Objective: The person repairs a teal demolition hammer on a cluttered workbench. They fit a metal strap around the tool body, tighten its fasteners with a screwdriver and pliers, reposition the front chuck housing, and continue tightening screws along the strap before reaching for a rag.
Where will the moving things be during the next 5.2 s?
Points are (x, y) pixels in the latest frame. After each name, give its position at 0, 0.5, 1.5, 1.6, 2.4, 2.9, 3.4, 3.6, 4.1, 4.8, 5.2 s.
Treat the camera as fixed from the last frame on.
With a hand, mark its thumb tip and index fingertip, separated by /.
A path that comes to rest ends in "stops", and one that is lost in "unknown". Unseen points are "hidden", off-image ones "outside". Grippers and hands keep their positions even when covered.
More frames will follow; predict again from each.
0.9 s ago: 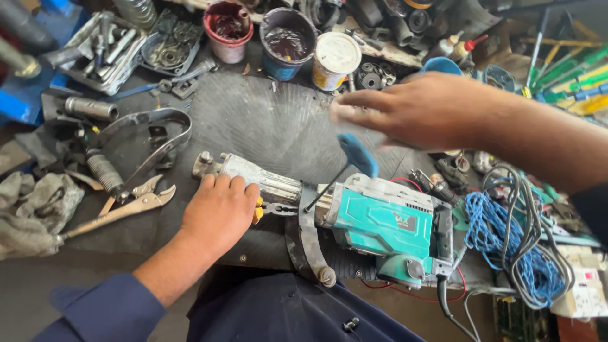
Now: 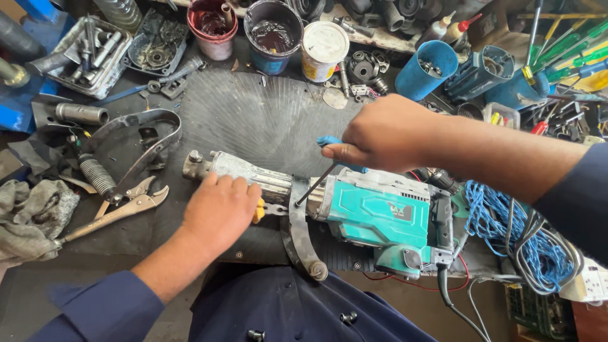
blue T-handle hex screwdriver: (337, 160) (340, 157) (338, 163) (336, 170) (327, 159) (329, 167) (314, 164) (314, 161) (325, 169) (324, 175) (320, 182)
yellow-handled needle-nose pliers: (263, 209) (241, 210) (259, 206) (259, 207) (259, 204) (260, 205) (261, 206) (260, 205) (257, 208) stops
left hand: (244, 201)/(244, 195) (221, 211)/(220, 207) (243, 205)/(239, 198) (241, 205)/(238, 199) (244, 202)/(241, 195) (243, 203)/(240, 198) (243, 203)/(241, 198) (243, 202)/(240, 196) (242, 206)/(239, 202) stops
right hand: (337, 157)/(376, 149) (343, 175)/(335, 134) (357, 147)/(315, 151) (347, 156)/(324, 155) (307, 174)/(286, 169) (348, 150)/(321, 138) (309, 163)/(333, 150) (304, 160)/(333, 154) (327, 131)/(342, 158) (309, 119)/(329, 160) (315, 116)/(333, 155)

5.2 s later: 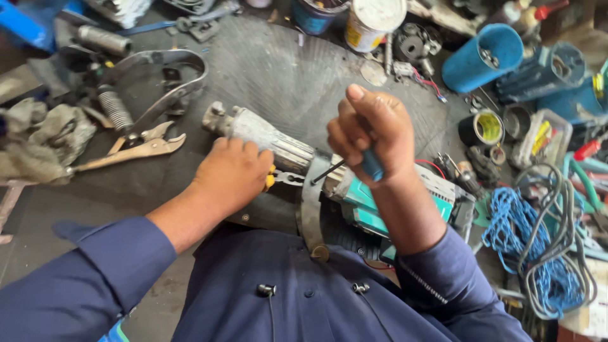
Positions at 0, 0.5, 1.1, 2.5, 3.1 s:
blue T-handle hex screwdriver: (356, 161) (434, 203) (178, 162) (121, 128) (121, 128)
yellow-handled needle-nose pliers: (273, 176) (236, 195) (165, 114) (171, 72) (171, 72)
dirty gray rag: (46, 143) (46, 143) (46, 143) (201, 186) (267, 205)
left hand: (259, 169)/(256, 165) (255, 213)/(244, 208) (186, 136)/(171, 112) (178, 206)/(192, 166) (202, 226)/(235, 204)
right hand: (363, 87)/(371, 134) (482, 184)/(470, 163) (204, 253)/(206, 240) (219, 184)/(196, 159) (338, 184)/(291, 171)

